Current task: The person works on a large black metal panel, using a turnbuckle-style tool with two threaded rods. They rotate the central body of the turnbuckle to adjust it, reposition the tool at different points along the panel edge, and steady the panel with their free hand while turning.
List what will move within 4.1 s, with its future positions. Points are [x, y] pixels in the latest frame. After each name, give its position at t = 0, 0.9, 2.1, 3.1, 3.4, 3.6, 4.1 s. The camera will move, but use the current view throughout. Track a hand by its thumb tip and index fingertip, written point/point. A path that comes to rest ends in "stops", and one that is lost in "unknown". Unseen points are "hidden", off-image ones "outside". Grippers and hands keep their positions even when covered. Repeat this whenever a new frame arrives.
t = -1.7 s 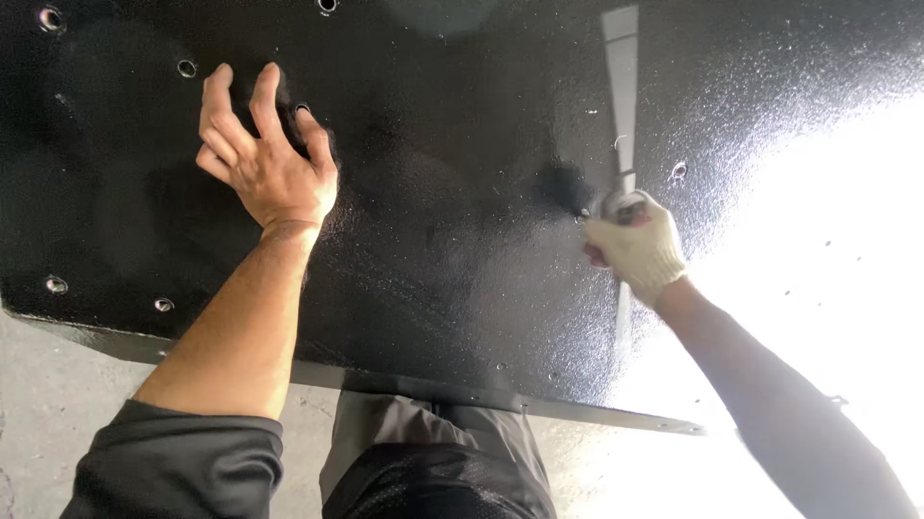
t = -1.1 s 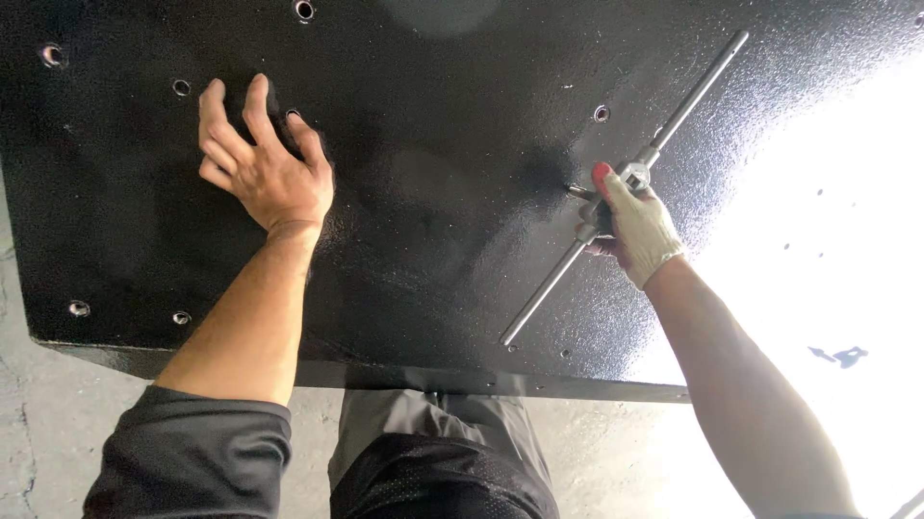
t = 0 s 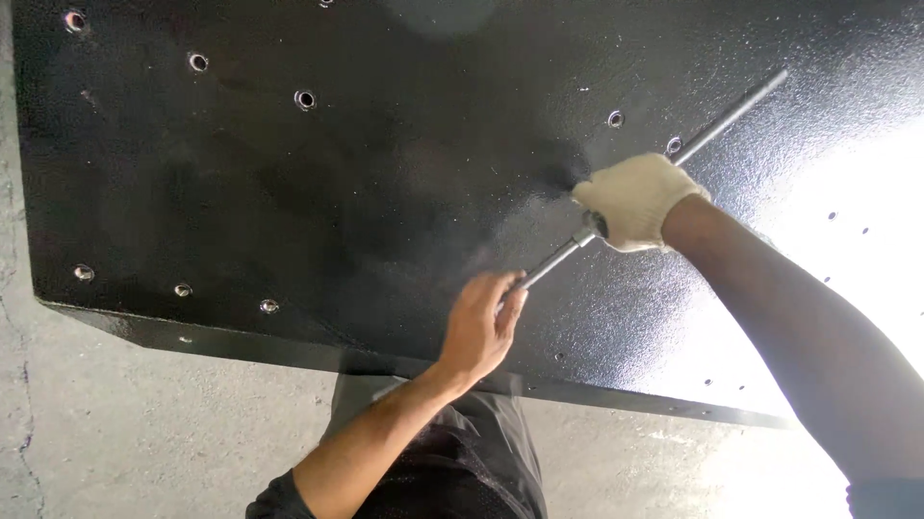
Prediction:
silver two-handled tap wrench: [621, 205] [622, 210] [618, 208] [622, 208] [626, 230] [616, 226] [637, 195]
left hand: [525, 301]/[525, 299] [510, 236]/[500, 216] [619, 239]/[603, 175] [656, 327]/[655, 312] [690, 373]/[692, 360] [633, 408]/[629, 400] [590, 299]/[602, 294]
right hand: [611, 230]/[616, 222] [726, 168]/[728, 197] [605, 288]/[599, 271] [599, 240]/[598, 217] [617, 222]/[595, 208] [611, 229]/[598, 215] [591, 204]/[593, 199]

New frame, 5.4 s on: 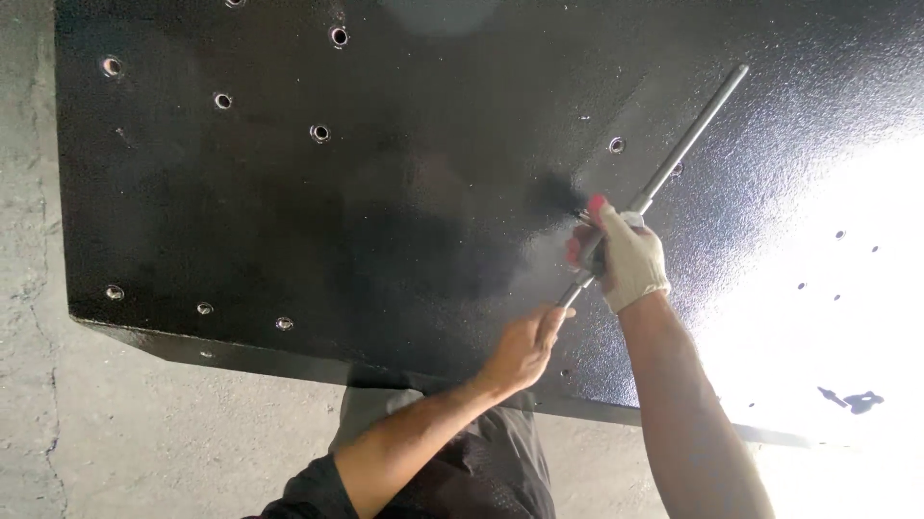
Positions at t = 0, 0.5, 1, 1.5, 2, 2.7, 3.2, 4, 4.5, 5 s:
silver two-handled tap wrench: [614, 238] [605, 231] [619, 225] [574, 253] [611, 228] [572, 242] [613, 227] [600, 255] [616, 230] [611, 243]
left hand: [554, 315]/[569, 318] [529, 246]/[509, 235] [746, 172]/[757, 139] [524, 369]/[507, 367] [604, 50]/[605, 30] [510, 378]/[498, 370] [602, 50]/[603, 37] [585, 401]/[586, 396] [720, 57]/[691, 65] [555, 394]/[549, 382]
right hand: [603, 202]/[608, 215] [714, 194]/[711, 231] [464, 334]/[468, 305] [594, 260]/[590, 243] [605, 347]/[603, 345] [669, 113]/[696, 121] [603, 322]/[602, 331] [703, 59]/[652, 67] [570, 344]/[566, 364] [666, 46]/[642, 61]

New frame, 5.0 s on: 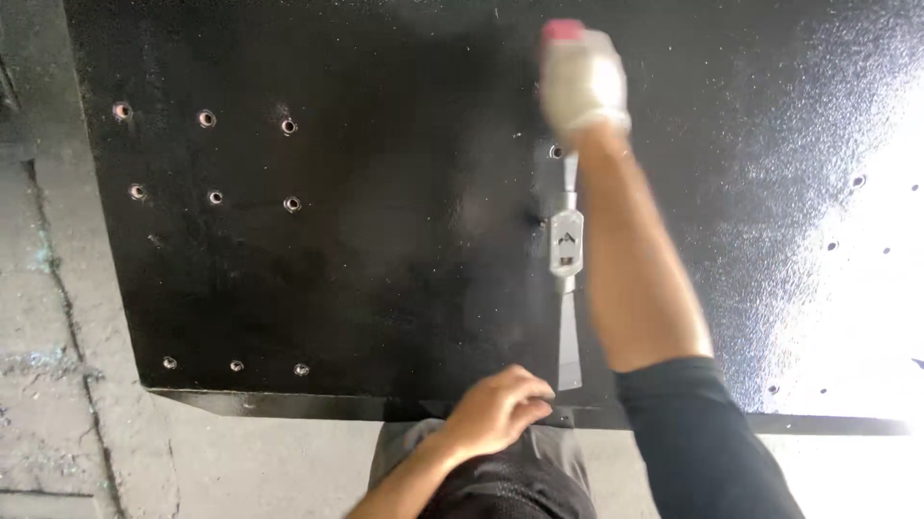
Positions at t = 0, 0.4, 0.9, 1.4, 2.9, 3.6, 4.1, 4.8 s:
silver two-handled tap wrench: [566, 242] [560, 234] [566, 233] [558, 222] [556, 446] [546, 505] [572, 482] [533, 417]
left hand: [536, 398]/[534, 389] [436, 411]/[424, 416] [508, 242]/[502, 234] [541, 185]/[542, 177] [513, 392]/[519, 381] [495, 484]/[503, 472] [437, 435]/[433, 428] [427, 401]/[405, 366]
right hand: [558, 55]/[543, 73] [516, 372]/[544, 361] [466, 254]/[463, 241] [562, 338]/[581, 331] [548, 456]/[541, 446] outside/[518, 492] [542, 497]/[543, 455] [530, 437]/[528, 391]

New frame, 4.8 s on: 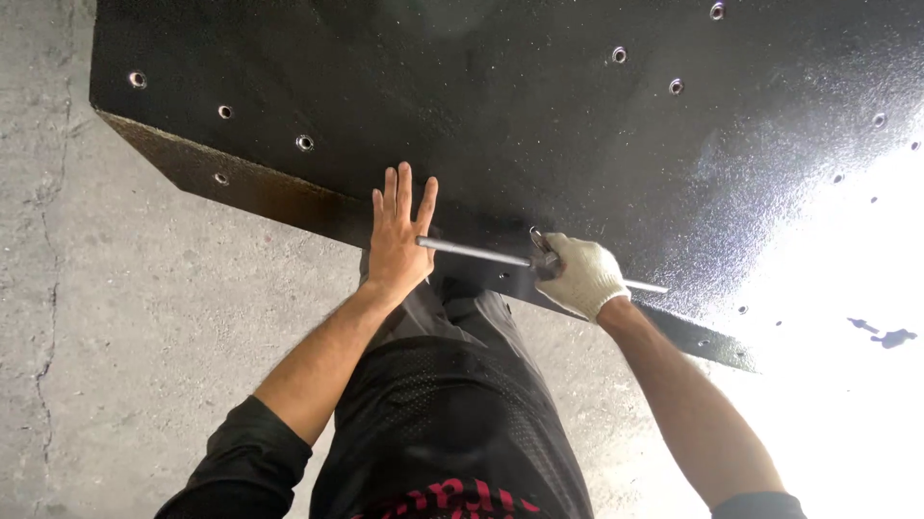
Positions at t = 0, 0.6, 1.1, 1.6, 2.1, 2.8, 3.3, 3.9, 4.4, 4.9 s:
silver two-handled tap wrench: [549, 265] [554, 254] [564, 245] [548, 252] [532, 239] [560, 240] [542, 247] [548, 254] [549, 241] [543, 258]
left hand: [432, 238]/[431, 178] [439, 245]/[431, 180] [502, 280]/[501, 271] [499, 274]/[503, 292] [484, 252]/[482, 228] [498, 286]/[501, 290] [489, 255]/[486, 236] [500, 352]/[502, 365] [457, 182]/[451, 168] [646, 330]/[638, 327]
right hand: [543, 281]/[549, 241] [549, 261]/[550, 253] [532, 244]/[540, 242] [558, 249]/[598, 207] [531, 257]/[542, 248] [566, 242]/[612, 211] [537, 257]/[546, 245] [557, 205]/[582, 204] [624, 273]/[620, 297] [450, 431]/[438, 417]

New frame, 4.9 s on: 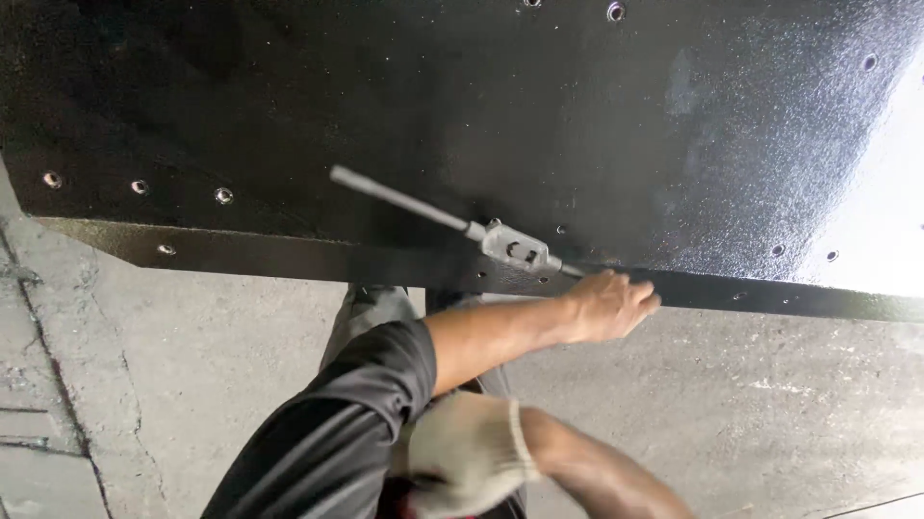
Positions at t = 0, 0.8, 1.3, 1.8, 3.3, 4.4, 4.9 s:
silver two-handled tap wrench: [515, 249] [508, 243] [515, 240] [519, 274] [485, 273] [519, 243] [509, 239]
left hand: [643, 309]/[638, 304] [399, 155]/[415, 155] [697, 217]/[693, 202] [503, 396]/[477, 405] [517, 403]/[514, 402] [427, 344]/[426, 343] [462, 258]/[458, 233]
right hand: [408, 480]/[398, 464] [583, 301]/[570, 319] [395, 357]/[402, 344] [469, 131]/[528, 152] [525, 94]/[490, 60] [361, 249]/[371, 237] [553, 265]/[572, 270]

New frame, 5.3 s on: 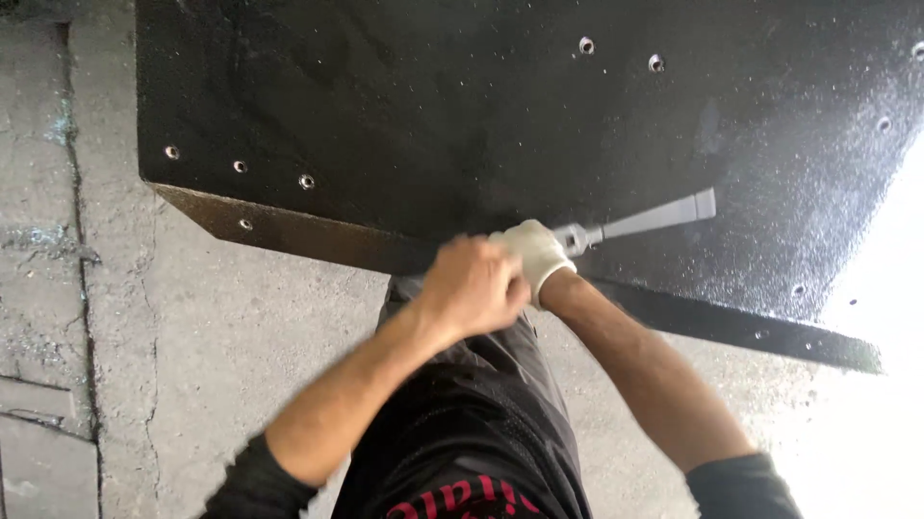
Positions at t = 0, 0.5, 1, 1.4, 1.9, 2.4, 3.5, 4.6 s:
silver two-handled tap wrench: [560, 242] [537, 241] [539, 242] [538, 222] [544, 279] [640, 259] [604, 251] [613, 260]
left hand: [519, 281]/[512, 277] [497, 228]/[497, 221] [555, 317]/[541, 319] [525, 192]/[526, 184] [509, 294]/[502, 279] [565, 331]/[564, 305] [504, 315]/[498, 314] [546, 314]/[552, 313]
right hand: [491, 255]/[491, 252] [554, 309]/[564, 308] [527, 246]/[523, 233] [531, 263]/[526, 250] [521, 319]/[531, 297] [611, 265]/[614, 248] [610, 275]/[603, 249] [601, 239]/[621, 239]

